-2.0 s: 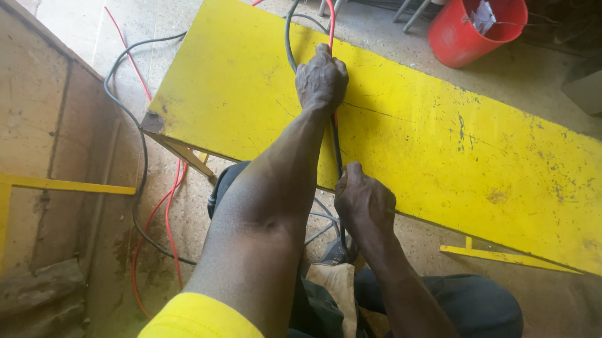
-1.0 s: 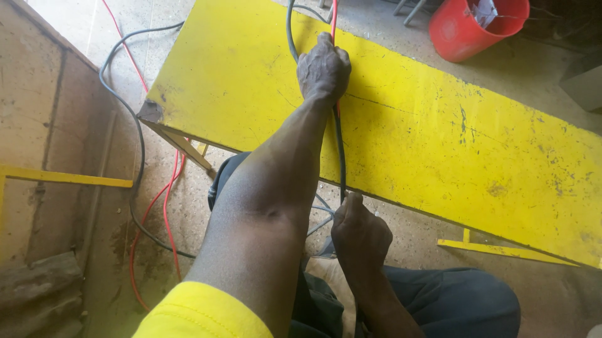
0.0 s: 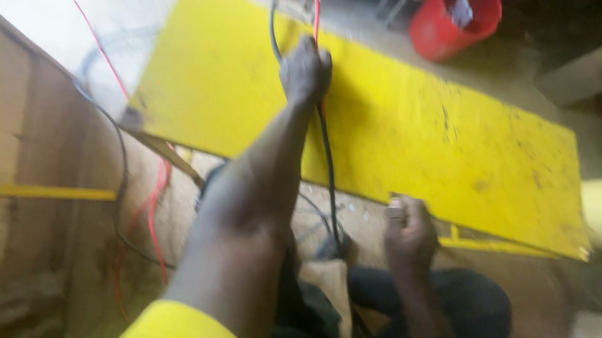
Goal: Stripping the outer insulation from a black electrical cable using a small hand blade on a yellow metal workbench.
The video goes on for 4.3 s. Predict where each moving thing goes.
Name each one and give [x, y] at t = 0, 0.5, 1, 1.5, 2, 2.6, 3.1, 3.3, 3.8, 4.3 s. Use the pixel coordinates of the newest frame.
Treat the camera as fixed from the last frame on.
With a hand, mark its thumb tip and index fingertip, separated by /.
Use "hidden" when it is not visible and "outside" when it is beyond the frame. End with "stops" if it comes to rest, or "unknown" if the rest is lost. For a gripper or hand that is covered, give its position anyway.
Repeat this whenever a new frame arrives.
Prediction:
red inner wire: [317, 21] [376, 52] [485, 129] [413, 128] [495, 139] outside outside outside [565, 211] [526, 220]
black cable sheath: [327, 150] [360, 164] [393, 230] [344, 241] [321, 215] [272, 179] [303, 174] [327, 213] [369, 232] [375, 225]
small blade with wrapped handle: [396, 202] [415, 172] stops
left hand: [318, 52]/[313, 55] [379, 117]/[377, 93] [386, 194]/[376, 187] [364, 247]/[373, 271] [343, 222]/[336, 239] [280, 189]/[279, 178] [311, 181]/[306, 195] [356, 222]/[334, 225] [369, 314]/[380, 308] [375, 293]/[380, 294]
right hand: [397, 204]/[395, 199] [379, 142]/[385, 131] [446, 207]/[417, 198] [393, 232]/[365, 236] [427, 286]/[381, 302] outside outside outside [528, 286]/[456, 303] [510, 286]/[443, 322]

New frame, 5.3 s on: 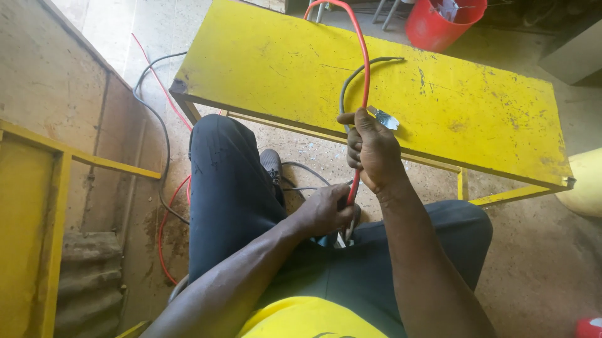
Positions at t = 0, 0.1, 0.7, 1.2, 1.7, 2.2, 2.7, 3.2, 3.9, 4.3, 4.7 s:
red inner wire: [366, 66] [363, 66] [336, 85] [341, 77] [319, 74] [313, 68] [338, 71] [329, 66] [257, 29] [286, 4] [315, 11]
black cable sheath: [343, 127] [343, 127] [349, 155] [349, 155] [356, 155] [347, 153] [343, 150] [354, 169] [329, 143] [328, 115] [332, 133]
left hand: [355, 210]/[351, 204] [358, 209]/[351, 203] [338, 163]/[336, 178] [345, 160]/[340, 173] [337, 143]/[333, 163] [327, 130]/[331, 152] [328, 143]/[342, 174] [323, 129]/[328, 163] [265, 86]/[282, 106] [305, 62]/[306, 66] [326, 64]/[334, 87]
right hand: [363, 110]/[338, 118] [360, 110]/[335, 119] [355, 169]/[353, 173] [338, 189]/[333, 189] [374, 195]/[370, 197] [341, 179]/[336, 195] [340, 176]/[331, 195] [355, 188]/[343, 190] [322, 192]/[327, 212] [332, 166]/[325, 187] [343, 155]/[330, 169]

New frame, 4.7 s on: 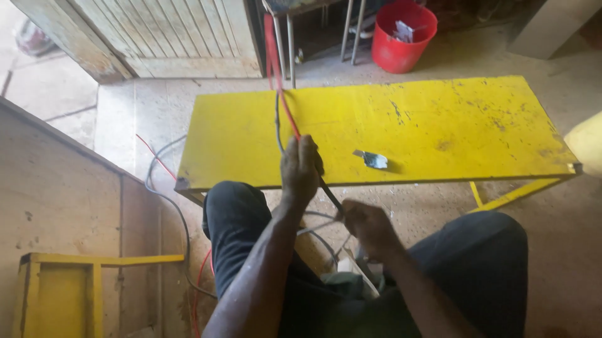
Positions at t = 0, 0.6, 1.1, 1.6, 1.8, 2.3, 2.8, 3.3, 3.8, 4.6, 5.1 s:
red inner wire: [282, 99] [206, 100] [221, 63] [296, 91] [313, 97] [311, 100] [303, 83] [314, 96] [309, 94] [311, 86] [306, 81]
black cable sheath: [327, 192] [294, 196] [321, 175] [331, 172] [334, 168] [341, 169] [340, 170] [340, 155] [342, 157] [346, 151] [350, 150]
small blade with wrapped handle: [373, 160] [373, 160] [373, 160] [373, 160] [373, 160] [373, 160] [373, 160] [373, 160] [370, 160] [350, 134] [343, 131]
left hand: [304, 136]/[317, 152] [237, 136]/[269, 153] [288, 117]/[282, 128] [319, 121]/[315, 131] [328, 119]/[321, 134] [319, 118]/[320, 130] [322, 110]/[324, 118] [328, 133]/[327, 109] [348, 148]/[327, 118] [329, 112]/[330, 98] [327, 106]/[326, 92]
right hand: [344, 209]/[336, 223] [346, 221]/[352, 229] [345, 206]/[355, 242] [360, 215]/[360, 242] [357, 212]/[357, 239] [359, 205]/[360, 224] [353, 200]/[351, 226] [363, 191]/[358, 213] [374, 159]/[388, 148] [344, 132]/[347, 135] [336, 131]/[342, 137]

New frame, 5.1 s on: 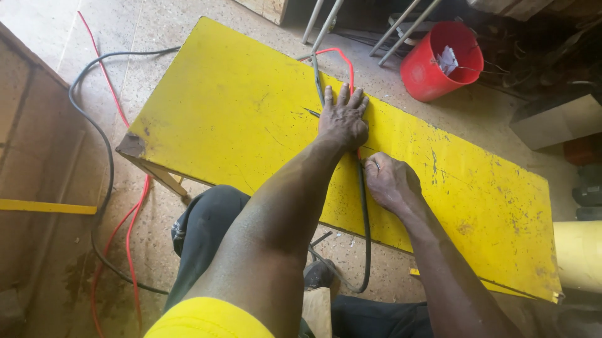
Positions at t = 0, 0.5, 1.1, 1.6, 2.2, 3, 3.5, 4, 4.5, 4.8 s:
black cable sheath: [362, 183] [365, 196] [363, 203] [364, 202] [360, 184] [359, 179] [359, 182] [360, 186] stops
small blade with wrapped handle: [373, 165] [365, 160] [361, 163] [362, 166] [363, 179] [363, 191] [364, 202] [365, 212] [365, 219] [364, 227]
right hand: [368, 163]/[367, 170] [368, 162]/[371, 169] [366, 162]/[370, 173] [365, 167]/[367, 177] [366, 178]/[368, 189] [365, 190]/[366, 201] [362, 202]/[370, 205] [360, 216]/[370, 215] [361, 226]/[369, 225] [361, 234]/[370, 232]

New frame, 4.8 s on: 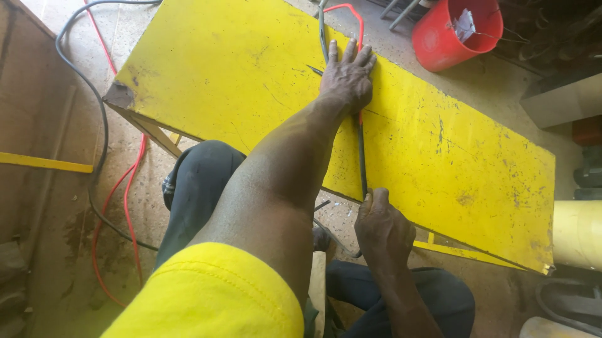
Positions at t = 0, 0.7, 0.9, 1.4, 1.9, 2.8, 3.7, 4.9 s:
red inner wire: [361, 32] [362, 32] [361, 30] [361, 33] [361, 37] [361, 36] [366, 38] [409, 143]
black cable sheath: [362, 153] [360, 155] [358, 155] [358, 156] [358, 156] [357, 154] [356, 156] [364, 251]
small blade with wrapped handle: [368, 192] [367, 207] [367, 209] [366, 213] [365, 219] [364, 230] [412, 165] [424, 200]
left hand: [365, 73]/[377, 53] [362, 73]/[375, 52] [363, 73]/[375, 51] [364, 72]/[375, 51] [363, 73]/[375, 51] [360, 71]/[374, 49] [372, 62]/[360, 66] [392, 235]/[394, 239]
right hand: [364, 199]/[373, 198] [361, 212]/[372, 211] [361, 214]/[372, 212] [360, 220]/[371, 217] [360, 225]/[369, 225] [359, 234]/[367, 234] [412, 163]/[428, 156] [377, 249]/[377, 219]

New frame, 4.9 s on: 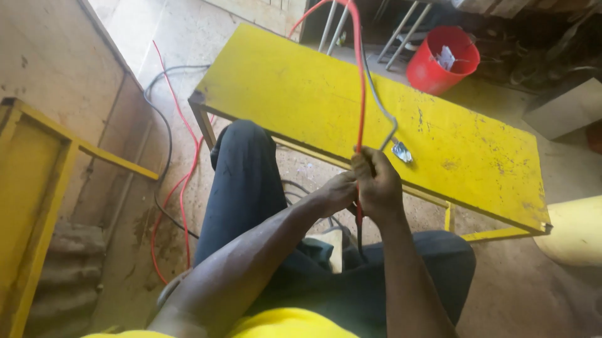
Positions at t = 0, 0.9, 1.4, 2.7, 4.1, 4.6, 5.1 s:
red inner wire: [362, 84] [435, 96] [499, 55] [471, 85] [387, 91] [397, 94] [359, 91]
black cable sheath: [357, 192] [313, 181] [309, 183] [306, 188] [246, 99] [266, 59] [215, 43]
left hand: [376, 174]/[380, 182] [322, 174]/[327, 193] [340, 182]/[363, 199] [314, 187]/[310, 205] [253, 143]/[267, 135] [237, 112]/[233, 108] [376, 205]/[375, 220]
right hand: [352, 154]/[356, 149] [428, 161]/[401, 216] [492, 89]/[448, 108] [453, 140]/[425, 174] [388, 177]/[371, 187] [400, 168]/[382, 168] [399, 135]/[372, 137]

